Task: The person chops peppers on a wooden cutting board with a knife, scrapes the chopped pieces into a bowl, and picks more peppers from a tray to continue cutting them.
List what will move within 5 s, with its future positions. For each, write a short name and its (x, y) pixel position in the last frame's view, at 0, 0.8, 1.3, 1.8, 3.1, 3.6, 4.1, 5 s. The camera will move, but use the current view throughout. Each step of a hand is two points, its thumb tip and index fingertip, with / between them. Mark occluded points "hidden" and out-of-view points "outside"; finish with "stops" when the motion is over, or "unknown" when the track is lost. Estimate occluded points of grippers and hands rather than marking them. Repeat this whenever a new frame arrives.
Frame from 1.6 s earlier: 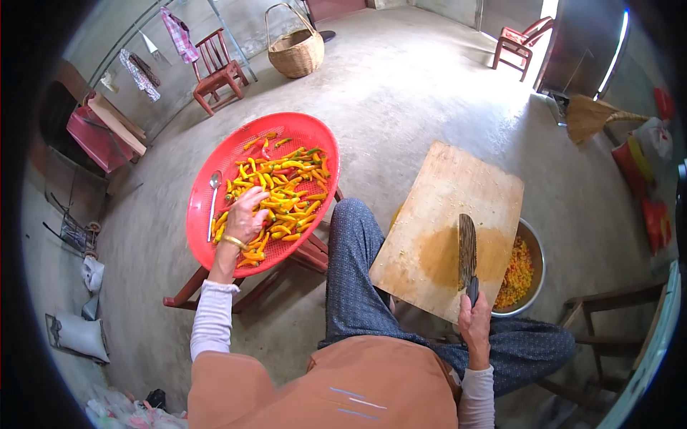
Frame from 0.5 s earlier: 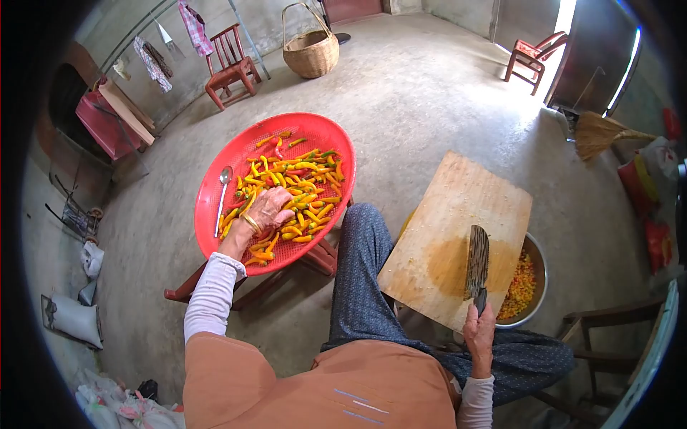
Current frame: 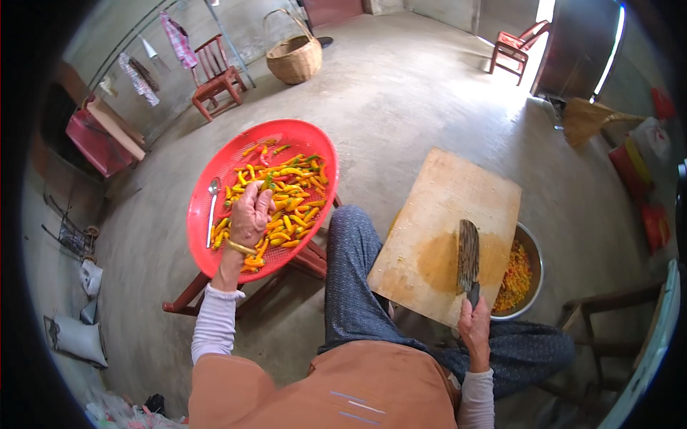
kitchen knife with dark handle: (469, 263) (468, 263) (465, 273) (463, 270) (459, 252) (457, 269) (461, 264) (460, 258)
handful of yellow peppers: (266, 193) (441, 256) (448, 260) (448, 259) (444, 262) stops
left hand: (271, 193)/(272, 193) (443, 265)/(447, 248) (449, 263)/(451, 258) (447, 263)/(449, 258) (446, 265)/(446, 261) (446, 266)/(445, 263) (445, 267)/(444, 264) (439, 269)/(440, 267)
right hand: (467, 302)/(469, 301) (462, 302)/(470, 303) (463, 316)/(473, 316) (462, 316)/(472, 316) (455, 292)/(463, 294) (453, 313)/(463, 315) (458, 307)/(467, 307) (455, 300)/(465, 302)

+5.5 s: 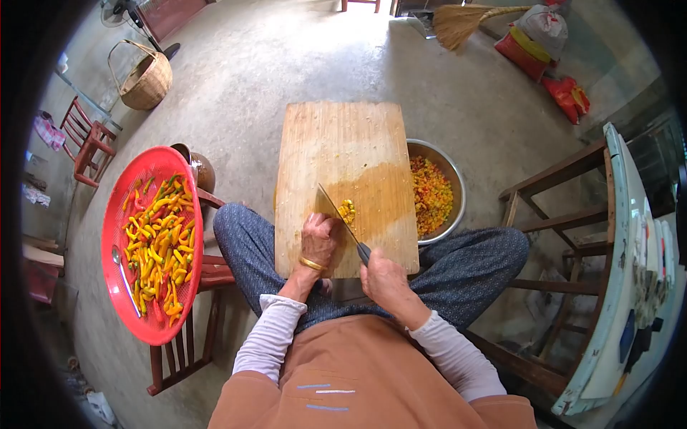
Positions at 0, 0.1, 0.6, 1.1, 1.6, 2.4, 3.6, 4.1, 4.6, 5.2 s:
kitchen knife with dark handle: (343, 222) (335, 209) (354, 225) (347, 207) (352, 225) (349, 224) (352, 216) (343, 215) (351, 229) (442, 193)
handful of yellow peppers: (345, 213) (345, 213) (346, 209) (343, 214) (349, 214) (352, 214) (349, 215) (353, 213) (361, 214) hidden
left hand: (337, 228)/(337, 223) (336, 228)/(338, 223) (339, 225)/(339, 222) (336, 228)/(338, 224) (340, 224)/(340, 222) (335, 225)/(336, 223) (336, 226)/(335, 225) (334, 226)/(335, 225) (316, 214)/(317, 210) (177, 254)/(168, 247)
right hand: (362, 267)/(374, 262) (352, 253)/(365, 249) (373, 271)/(385, 266) (365, 249)/(375, 247) (372, 270)/(382, 267) (368, 268)/(379, 264) (373, 260)/(380, 256) (364, 257)/(373, 255) (375, 272)/(381, 269) (440, 225)/(443, 229)

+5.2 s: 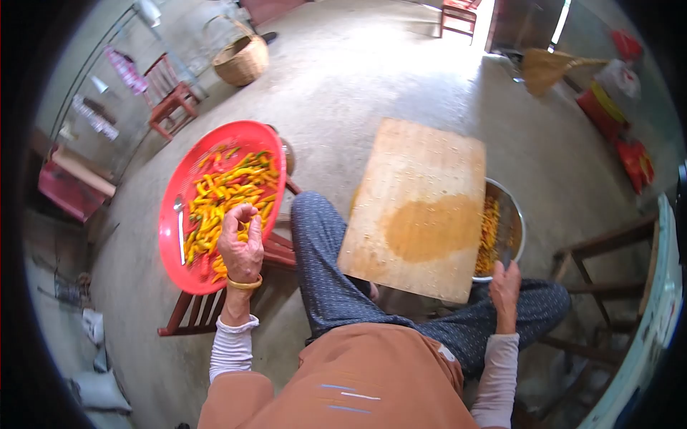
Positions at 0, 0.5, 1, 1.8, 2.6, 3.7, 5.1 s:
kitchen knife with dark handle: (506, 234) (445, 234) stops
handful of yellow and orange peppers: hidden hidden hidden (252, 190) (408, 226) (413, 224) (425, 232)
left hand: (255, 217)/(249, 209) (231, 196)/(235, 183) (236, 214)/(233, 199) (258, 194)/(261, 188) (395, 231)/(403, 215) (412, 232)/(411, 218) (421, 240)/(425, 235)
right hand: (497, 264)/(498, 268) (451, 274)/(456, 277) (452, 276)/(454, 278) stops

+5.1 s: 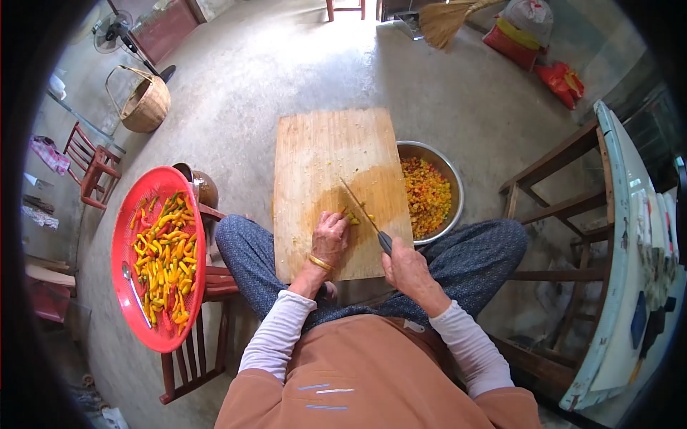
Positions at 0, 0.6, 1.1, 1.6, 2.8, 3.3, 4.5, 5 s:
kitchen knife with dark handle: (364, 212) (350, 216) (363, 228) (352, 213) (367, 225) (354, 225) (355, 228) (345, 213)
right hand: (384, 255)/(395, 250) (371, 260)/(381, 254) (386, 270)/(398, 264) (378, 251)/(390, 247) (386, 269)/(397, 265) (379, 265)/(392, 260) (380, 268)/(392, 264) (366, 253)/(377, 247)

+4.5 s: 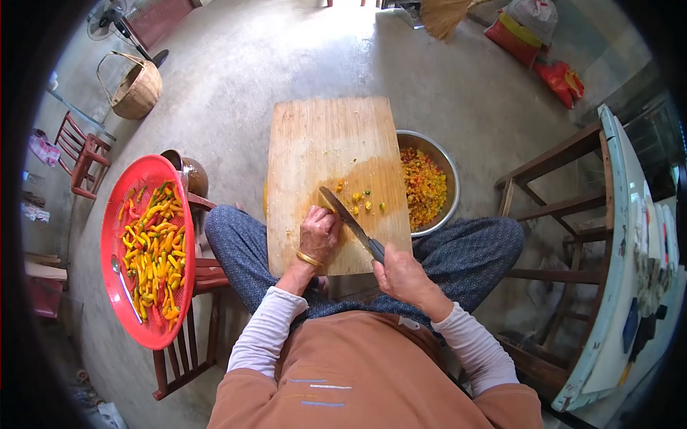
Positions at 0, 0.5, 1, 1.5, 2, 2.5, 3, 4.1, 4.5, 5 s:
kitchen knife with dark handle: (351, 222) (340, 205) (357, 215) (360, 220) (354, 231) (340, 208) (351, 233) (346, 234) (337, 220) (352, 231)
handful of yellow and orange peppers: (335, 214) (334, 219) (337, 216) (339, 224) (339, 218) (342, 217) (346, 215) (351, 213) stops
left hand: (339, 221)/(338, 219) (338, 229)/(338, 219) (338, 222)/(337, 215) (339, 236)/(332, 219) (338, 230)/(337, 225) (337, 229)/(337, 226) (337, 230)/(337, 229) (333, 231)/(333, 229) (330, 233)/(332, 229) (332, 226)/(333, 224)
right hand: (376, 264)/(388, 260) (362, 248)/(373, 242) (381, 258)/(387, 252) (382, 266)/(393, 260) (376, 276)/(388, 272) (361, 249)/(372, 246) (374, 278)/(387, 273) (367, 280)/(380, 276) (359, 265)/(370, 261) (377, 273)/(386, 272)

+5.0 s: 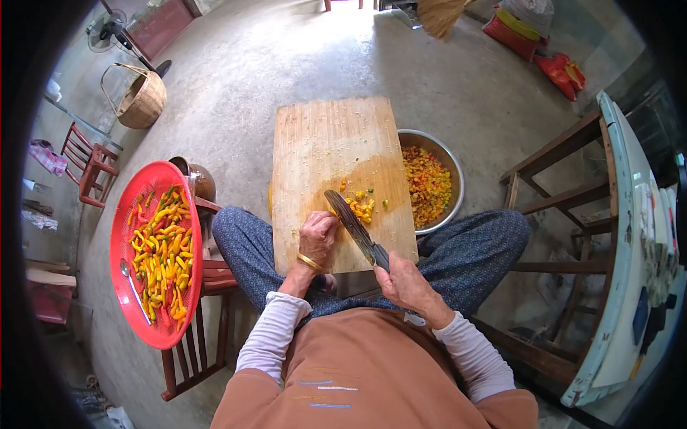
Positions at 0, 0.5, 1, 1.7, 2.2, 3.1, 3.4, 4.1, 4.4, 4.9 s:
kitchen knife with dark handle: (354, 227) (340, 209) (352, 225) (338, 210) (346, 230) (413, 183) (355, 206) (354, 205) (355, 204) (363, 201)
left hand: (336, 224)/(336, 222) (334, 223)/(335, 221) (335, 224)/(333, 223) (333, 223)/(335, 221) (305, 204)/(302, 196) (249, 213)/(250, 206) (201, 264)/(198, 258) (279, 356)/(284, 348) (136, 325)/(133, 319) (148, 308)/(139, 288)
right hand: (381, 268)/(389, 267) (361, 250)/(371, 247) (379, 263)/(388, 261) (362, 250)/(372, 248) (373, 271)/(383, 265) (423, 220)/(431, 221) (379, 243)/(387, 241) (379, 244)/(384, 240) (379, 242)/(385, 240) (387, 240)/(392, 239)

